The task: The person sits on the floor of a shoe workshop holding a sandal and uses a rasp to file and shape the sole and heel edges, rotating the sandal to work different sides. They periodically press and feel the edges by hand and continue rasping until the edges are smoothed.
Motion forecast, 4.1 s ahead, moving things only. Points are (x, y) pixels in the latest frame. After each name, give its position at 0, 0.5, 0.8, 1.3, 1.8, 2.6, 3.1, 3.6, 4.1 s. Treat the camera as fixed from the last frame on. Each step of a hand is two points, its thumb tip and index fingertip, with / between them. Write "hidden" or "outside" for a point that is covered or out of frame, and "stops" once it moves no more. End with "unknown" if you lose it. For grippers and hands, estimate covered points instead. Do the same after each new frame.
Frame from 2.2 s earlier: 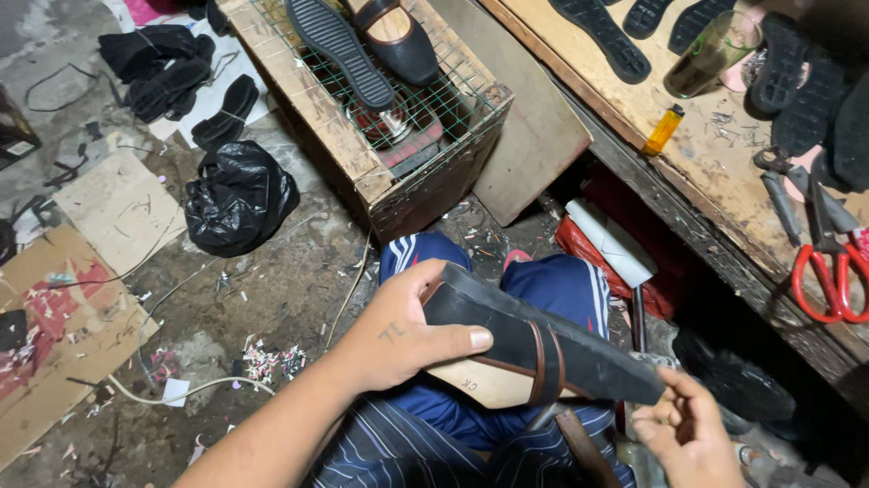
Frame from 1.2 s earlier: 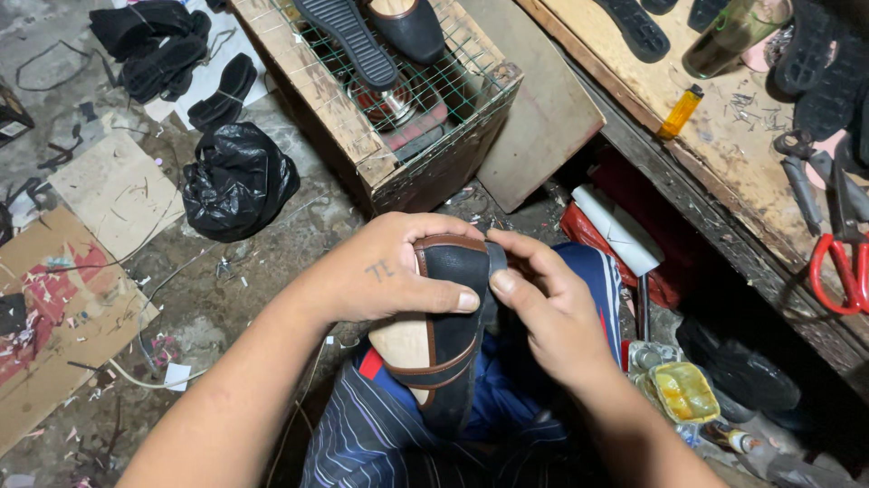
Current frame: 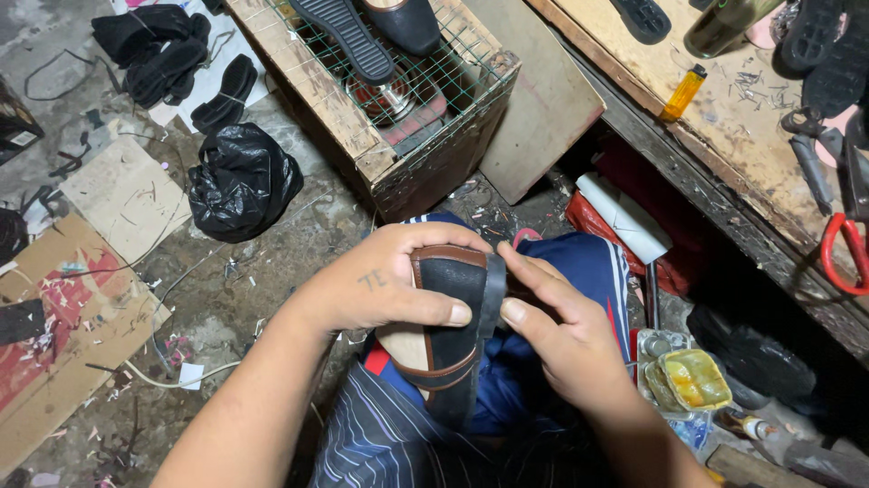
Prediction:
black strap shoe with brown trim on a wooden last: (443, 332) (483, 337) (487, 338) (467, 327) (518, 347) (528, 352) (528, 344) (521, 333) (517, 328)
hammer-like metal tool with wooden handle: hidden hidden hidden (598, 383) (753, 442) (727, 396) (725, 365) (743, 308) (725, 280)
left hand: (460, 315)/(488, 259) (520, 319)/(502, 257) (524, 316)/(505, 258) (493, 307)/(518, 267) (572, 321)/(592, 300) (585, 329)/(599, 315) (578, 321)/(587, 310) (571, 309)/(578, 302) (566, 305)/(570, 298)
right hand: (510, 311)/(501, 254) (544, 282)/(523, 259) (540, 305)/(526, 261) (561, 416)/(574, 380) (648, 466)/(654, 446) (607, 399)/(618, 403) (604, 382)/(618, 400) (612, 358)/(634, 376) (598, 336)/(611, 346)

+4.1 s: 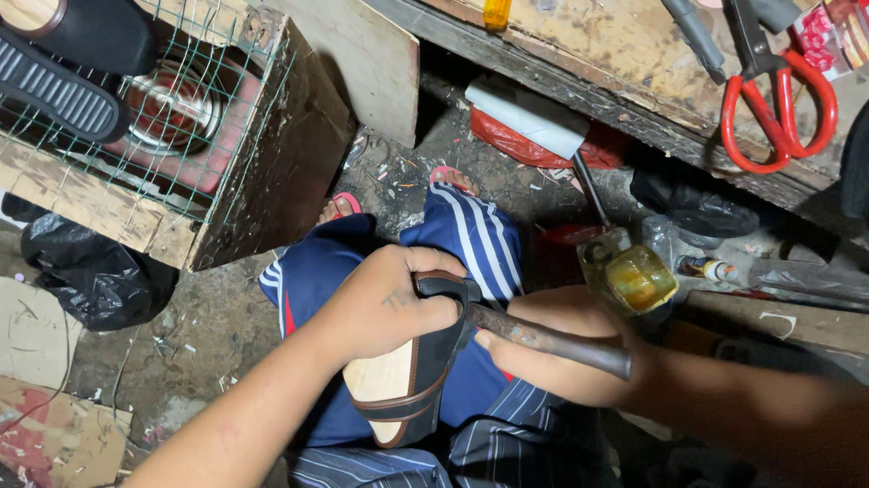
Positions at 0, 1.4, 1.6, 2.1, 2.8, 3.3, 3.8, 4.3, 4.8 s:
black strap shoe with brown trim on a wooden last: (407, 361) (416, 344) (406, 345) (350, 386) (354, 372) (317, 372) (349, 373) (343, 374) (318, 370)
hammer-like metal tool with wooden handle: (550, 340) (551, 309) (532, 286) (492, 337) (461, 279) (417, 282) (453, 265) (484, 248) (438, 254)
left hand: (449, 313)/(460, 288) (446, 272)/(464, 263) (437, 267)/(454, 257) (334, 321)/(368, 274) (345, 300)/(369, 267) (311, 307)/(338, 277) (341, 304)/(367, 267) (329, 307)/(360, 271) (312, 315)/(354, 278)
right hand: (484, 352)/(505, 352) (486, 321)/(501, 311) (473, 305)/(494, 301) (422, 355)/(458, 347) (411, 316)/(454, 304) (366, 319)/(416, 301) (405, 314)/(450, 301) (434, 293)/(481, 290) (391, 301)/(439, 285)

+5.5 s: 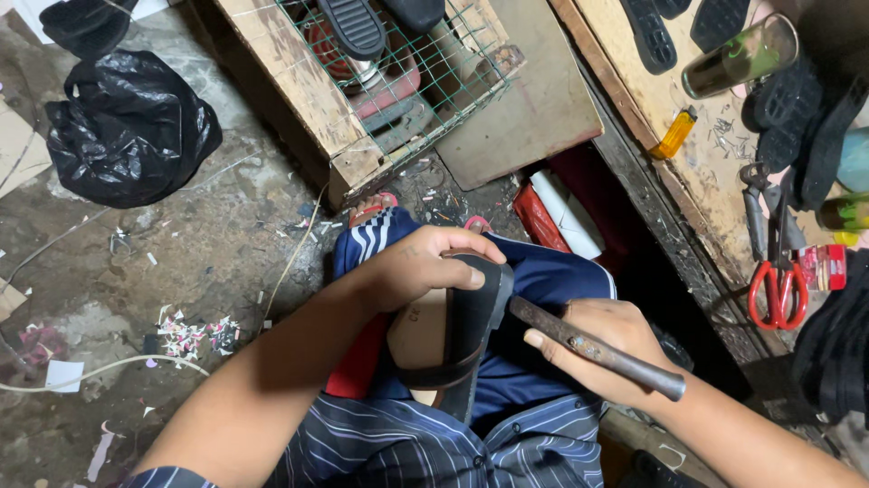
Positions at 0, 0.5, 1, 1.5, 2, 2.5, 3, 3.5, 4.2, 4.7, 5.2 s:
black strap shoe with brown trim on a wooden last: (447, 336) (446, 327) (454, 336) (464, 335) (464, 334) (455, 325) (457, 341) (476, 363) (545, 344) (537, 345) (411, 334)
hammer-like metal tool with wooden handle: (595, 348) (567, 326) (616, 375) (591, 363) (587, 341) (595, 324) (602, 363) (537, 400) (562, 440) (562, 440) (554, 390)
left hand: (475, 283)/(501, 270) (478, 269)/(496, 261) (482, 274)/(500, 261) (492, 274)/(511, 263) (500, 279)/(517, 269) (488, 275)/(505, 265) (491, 297)/(504, 267) (502, 284)/(498, 229) (491, 288)/(488, 237) (485, 301)/(483, 242) (443, 256)/(448, 228)
right hand: (530, 341)/(567, 348) (508, 324)/(544, 326) (562, 364)/(582, 363) (533, 345)/(555, 354) (532, 328)/(561, 342) (517, 320)/(560, 327) (542, 342)/(569, 344) (518, 419)/(540, 398) (643, 423)/(606, 350) (611, 425)/(610, 353) (552, 415)/(563, 382)

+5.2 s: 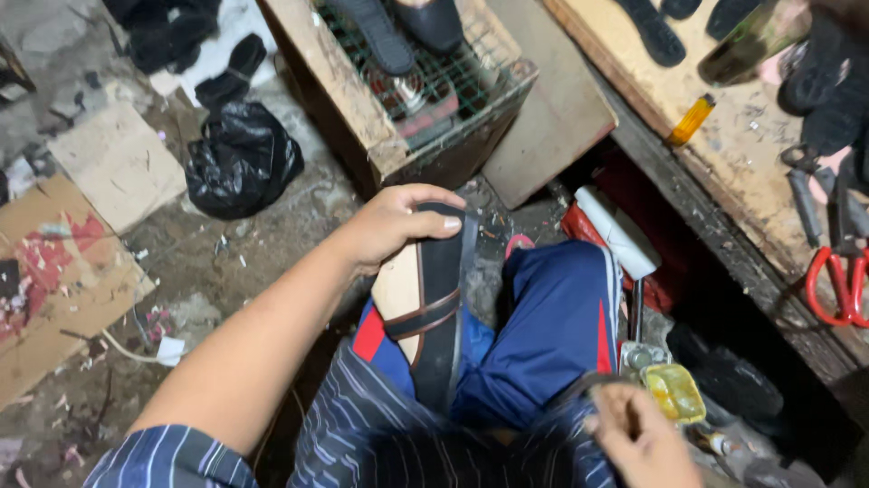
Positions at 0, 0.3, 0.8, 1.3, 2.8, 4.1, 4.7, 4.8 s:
black strap shoe with brown trim on a wooden last: (428, 301) (440, 309) (441, 306) (446, 294) (469, 263) (496, 323) (464, 256) (462, 258)
hammer-like metal tool with wooden handle: (587, 390) (588, 330) (532, 272) (537, 240) hidden hidden hidden hidden
left hand: (454, 227)/(465, 209) (467, 235)/(477, 226) (469, 240)/(478, 229) (478, 224)/(479, 214) (500, 306)/(474, 198) (429, 295)/(458, 279) (461, 287)/(489, 261) (462, 288)/(490, 263)
right hand: (591, 425)/(604, 392) (561, 338)/(555, 336) (502, 289)/(511, 300) (491, 273)/(507, 275) (523, 378)/(529, 313) (564, 389)/(595, 303) (561, 327)/(543, 314) (564, 323)/(544, 312)

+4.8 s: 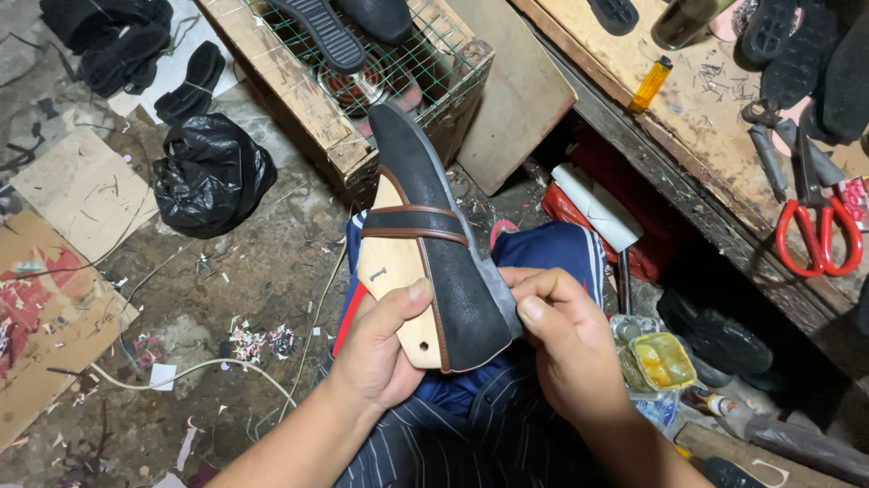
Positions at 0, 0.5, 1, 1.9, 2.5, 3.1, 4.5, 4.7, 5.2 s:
black strap shoe with brown trim on a wooden last: (424, 251) (413, 254) (415, 250) (486, 278) (484, 262) (485, 263) (446, 229) (437, 231) (469, 317)
hammer-like metal tool with wooden handle: hidden hidden hidden (603, 362) (572, 348) (573, 346) (576, 371) (567, 385) (601, 374)
left hand: (422, 282)/(452, 253) (413, 290)/(439, 258) (410, 283)/(443, 253) (476, 273)/(497, 270) (474, 270)/(495, 264) (476, 277)/(494, 267) (419, 278)/(472, 246) (408, 286)/(469, 248) (398, 262)/(392, 180)
right hand: (533, 305)/(514, 296) (512, 316)/(492, 296) (508, 365)/(516, 337) (536, 355)/(565, 359) (517, 338)/(541, 346) (521, 336)/(546, 343) (557, 399)/(578, 380) (549, 402)/(578, 384) (526, 428)/(521, 332)

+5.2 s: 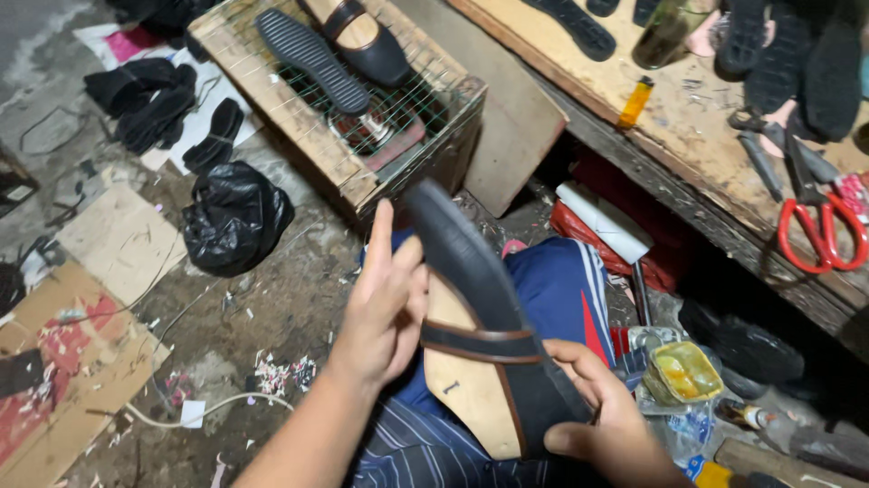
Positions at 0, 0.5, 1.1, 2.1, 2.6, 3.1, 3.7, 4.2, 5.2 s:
black strap shoe with brown trim on a wooden last: (482, 332) (475, 353) (467, 320) (486, 344) (468, 362) (429, 313) (455, 317) (442, 317) (449, 299)
hammer-like metal tool with wooden handle: (622, 377) (622, 377) (622, 377) (622, 377) (622, 377) (574, 400) (645, 427) (617, 391) (649, 381)
left hand: (411, 282)/(402, 210) (460, 308)/(421, 218) (492, 357)/(465, 231) (524, 362)/(507, 297) (508, 373)/(474, 323) (480, 359)/(471, 286) (504, 382)/(511, 317) (490, 373)/(501, 321) (505, 355)/(499, 291)
right hand: (546, 439)/(536, 346) (525, 451)/(514, 373) (500, 425)/(492, 344) (494, 386)/(542, 325) (468, 409)/(506, 347) (562, 425)/(574, 382) (576, 420)/(605, 411) (519, 378)/(566, 380) (544, 381)/(590, 380)

